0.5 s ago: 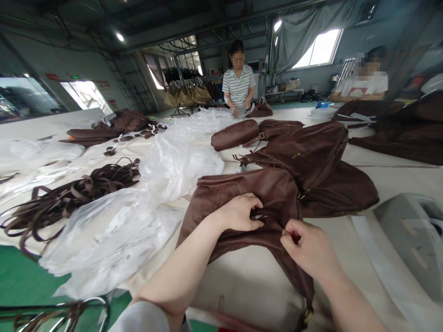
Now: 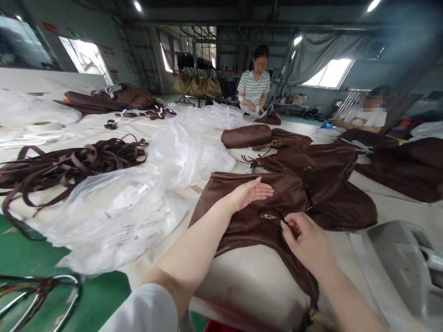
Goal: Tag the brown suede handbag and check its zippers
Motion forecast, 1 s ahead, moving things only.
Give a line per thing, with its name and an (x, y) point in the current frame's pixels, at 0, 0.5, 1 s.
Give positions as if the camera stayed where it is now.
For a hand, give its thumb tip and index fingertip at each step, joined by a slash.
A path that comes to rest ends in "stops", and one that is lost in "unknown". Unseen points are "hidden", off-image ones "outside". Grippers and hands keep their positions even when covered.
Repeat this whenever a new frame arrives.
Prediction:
right hand: (283, 225)/(284, 225) (266, 221)/(266, 225) (268, 220)/(266, 223)

